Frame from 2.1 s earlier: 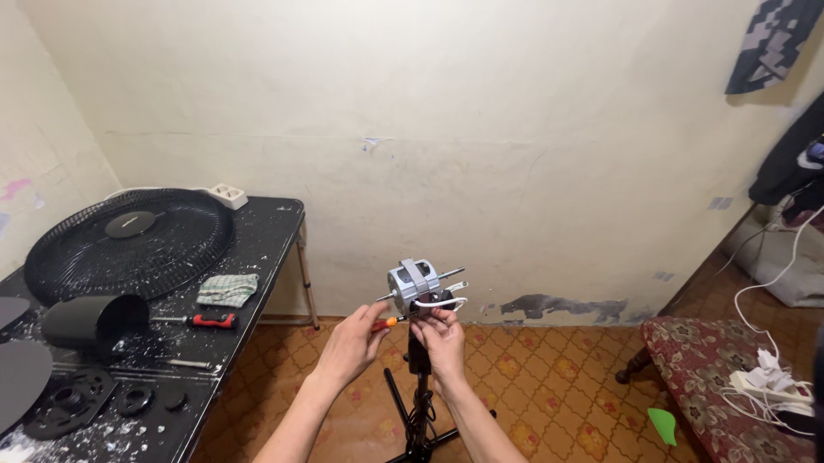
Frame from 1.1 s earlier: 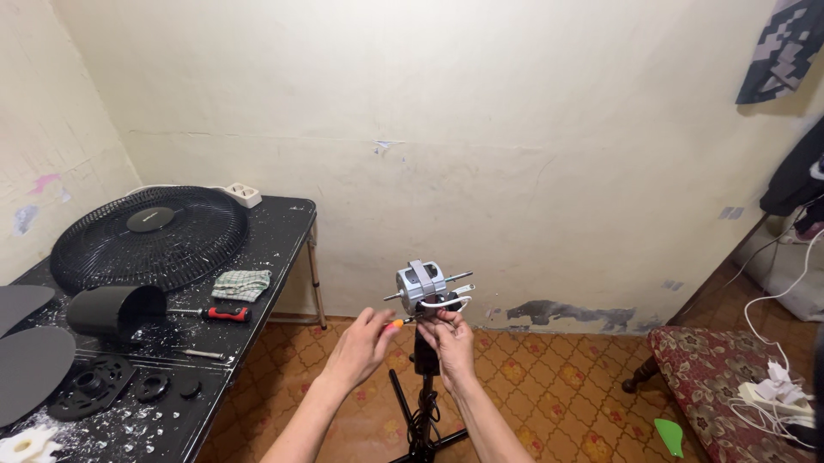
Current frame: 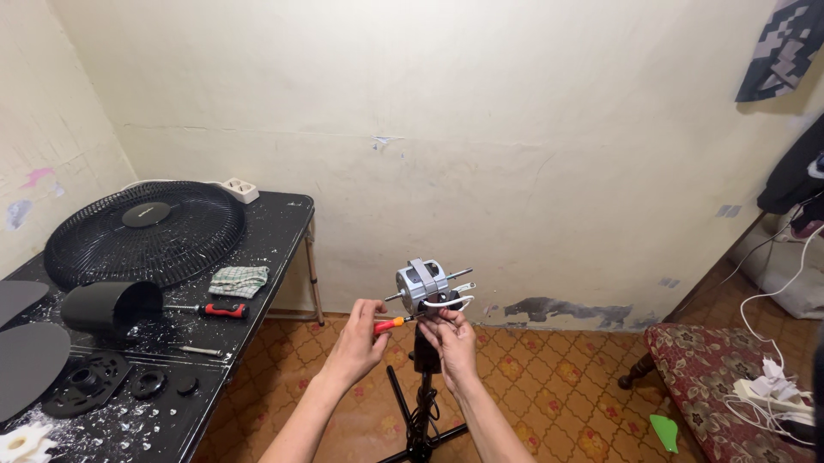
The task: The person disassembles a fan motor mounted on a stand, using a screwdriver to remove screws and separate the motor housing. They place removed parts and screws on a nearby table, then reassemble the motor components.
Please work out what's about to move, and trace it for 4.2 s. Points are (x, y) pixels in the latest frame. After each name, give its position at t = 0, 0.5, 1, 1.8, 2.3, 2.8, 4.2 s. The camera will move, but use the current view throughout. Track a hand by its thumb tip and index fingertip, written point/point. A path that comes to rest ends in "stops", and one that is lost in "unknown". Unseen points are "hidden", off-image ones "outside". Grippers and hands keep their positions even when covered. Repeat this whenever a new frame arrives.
left hand: (387, 332)/(382, 306) (393, 326)/(390, 317) (396, 332)/(387, 320) (405, 324)/(396, 319) (405, 324)/(400, 319) (409, 328)/(401, 319) (420, 320)/(420, 314)

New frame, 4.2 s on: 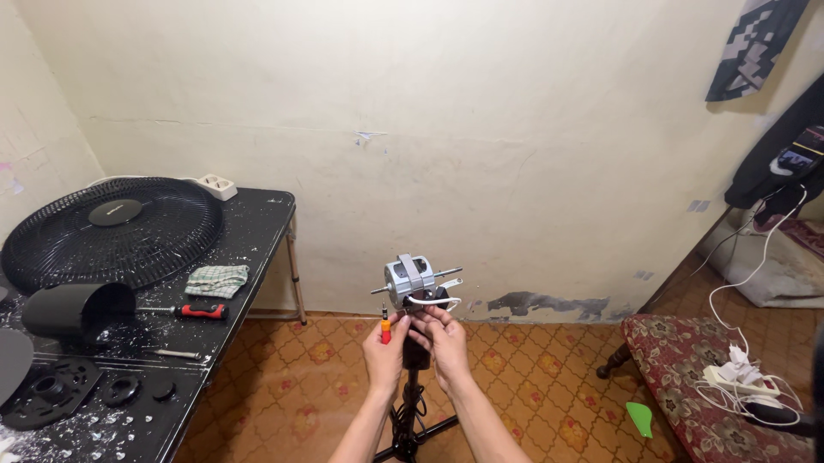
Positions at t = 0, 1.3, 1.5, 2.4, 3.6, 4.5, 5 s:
red and orange screwdriver: (385, 329) (391, 323) (391, 323) (385, 326) (433, 358) (274, 377) outside
silver fan motor: (411, 278) (412, 278) (409, 278) (410, 280) (422, 294) stops
small silver screws: hidden hidden hidden hidden (452, 369) (381, 372) (344, 386)
left hand: (405, 321)/(405, 314) (410, 313)/(412, 314) (410, 311)/(414, 314) (399, 318)/(402, 320) (442, 367)/(438, 346) (270, 373)/(271, 363) outside
right hand: (429, 319)/(423, 307) (431, 309)/(426, 307) (430, 308)/(425, 306) (431, 309)/(428, 309) (464, 334)/(428, 326) (386, 343)/(361, 339) (345, 358)/(320, 356)

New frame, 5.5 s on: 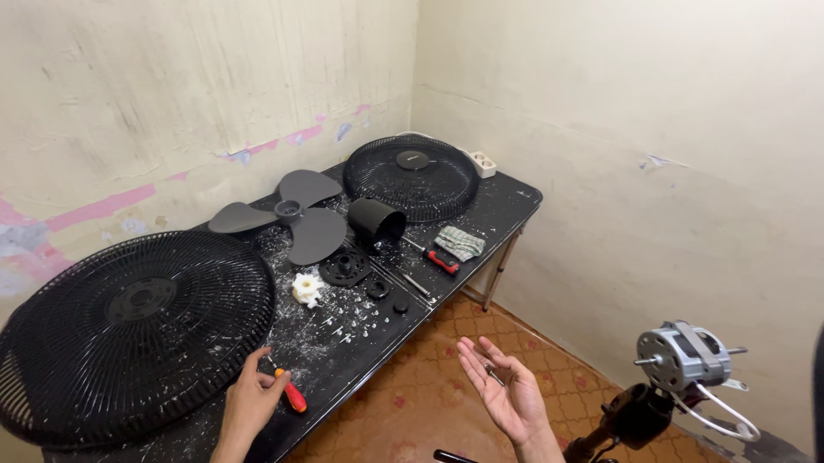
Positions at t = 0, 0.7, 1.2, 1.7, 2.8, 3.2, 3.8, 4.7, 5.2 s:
small silver screws: (496, 377) (460, 365) (449, 346) (442, 343) (381, 350) (362, 353) stops
left hand: (289, 375)/(265, 351) (299, 361)/(291, 351) (449, 356)/(440, 353) (451, 357)/(437, 347) (360, 353)/(360, 348) (359, 358)/(359, 340) (357, 355)/(356, 331) stops
right hand: (497, 356)/(481, 340) (472, 341)/(449, 329) (462, 326)/(447, 312) (470, 327)/(441, 312) (408, 341)/(405, 336) (373, 361)/(369, 352) (372, 363)/(369, 357) (368, 361)/(372, 351) (367, 362)/(370, 342)

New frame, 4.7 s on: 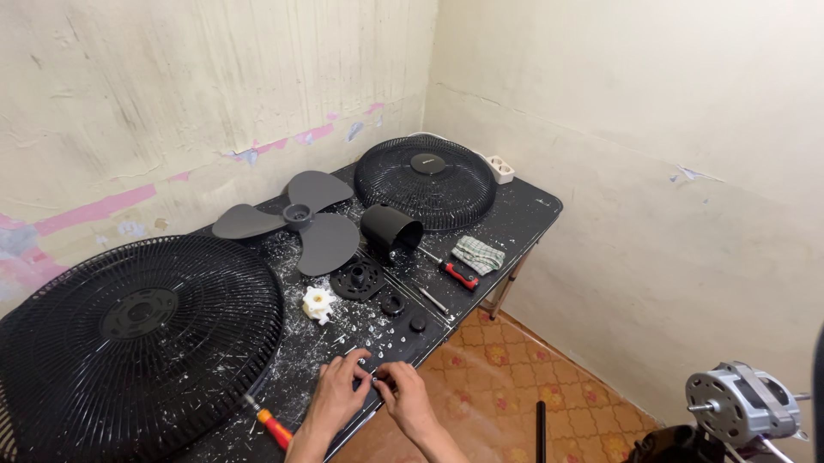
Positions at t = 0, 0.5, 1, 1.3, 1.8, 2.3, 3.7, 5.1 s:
left hand: (368, 378)/(367, 355) (366, 377)/(362, 351) (367, 381)/(363, 354) (365, 383)/(363, 353) (366, 383)/(364, 353) (356, 371)/(359, 354) (374, 375)/(368, 367) (373, 350)/(368, 338)
right hand: (377, 385)/(381, 374) (375, 386)/(379, 365) (374, 386)/(376, 367) (373, 387)/(381, 379) (374, 384)/(378, 377) (387, 377)/(387, 368) (385, 360)/(388, 355) (411, 384)/(405, 370)

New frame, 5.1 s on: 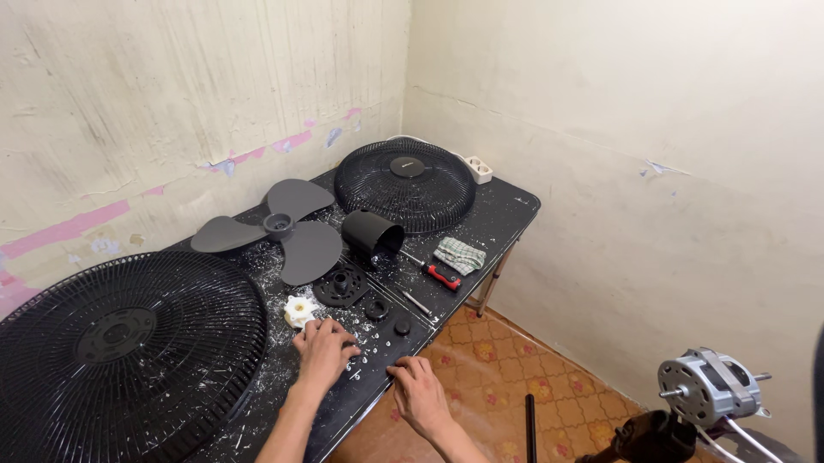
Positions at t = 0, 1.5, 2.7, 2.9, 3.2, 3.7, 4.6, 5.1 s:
red and orange screwdriver: (277, 427) (277, 427) (414, 384) (528, 409) (627, 445) (513, 388) (421, 301) (406, 285)
silver fan motor: (708, 387) (708, 387) (708, 387) (708, 387) (708, 387) (691, 388) (679, 380) (677, 374)
left hand: (359, 352)/(354, 341) (330, 338)/(329, 332) (413, 348)/(406, 343) (507, 371)/(502, 363) (601, 408)/(596, 401) (494, 355)/(492, 350) (417, 300)/(406, 278) (406, 281)/(394, 264)
right hand: (397, 384)/(391, 370) (400, 383)/(394, 369) (507, 409)/(499, 392) (541, 427)/(538, 410) (606, 447)/(596, 435) (676, 407)/(688, 390) (653, 386)/(669, 356) (658, 394)/(671, 362)

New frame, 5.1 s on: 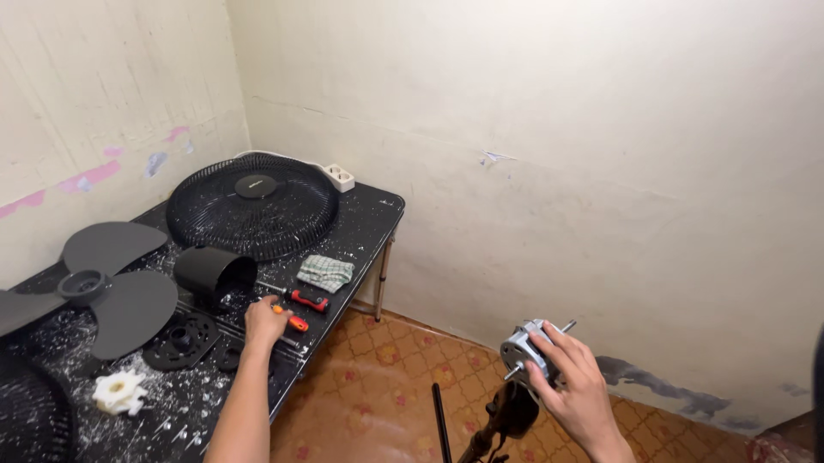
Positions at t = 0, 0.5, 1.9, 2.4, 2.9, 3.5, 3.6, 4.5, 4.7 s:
silver fan motor: (534, 351) (529, 349) (543, 355) (545, 354) (545, 351) (540, 333) (540, 327) (547, 312) (547, 312)
left hand: (293, 309)/(276, 294) (296, 316)/(285, 312) (532, 390)/(523, 318) (537, 373)/(525, 320) (541, 365)/(529, 325) (532, 339)/(520, 311) (536, 360)/(521, 313) (545, 373)/(533, 349) (545, 373)/(532, 344)
right hand: (530, 366)/(535, 334) (524, 370)/(529, 337) (553, 378)/(560, 337) (565, 400)/(562, 394) (560, 374)/(566, 341) (562, 346)/(561, 321) (567, 340)/(562, 318) (572, 321)/(571, 310) (586, 353)/(585, 337)

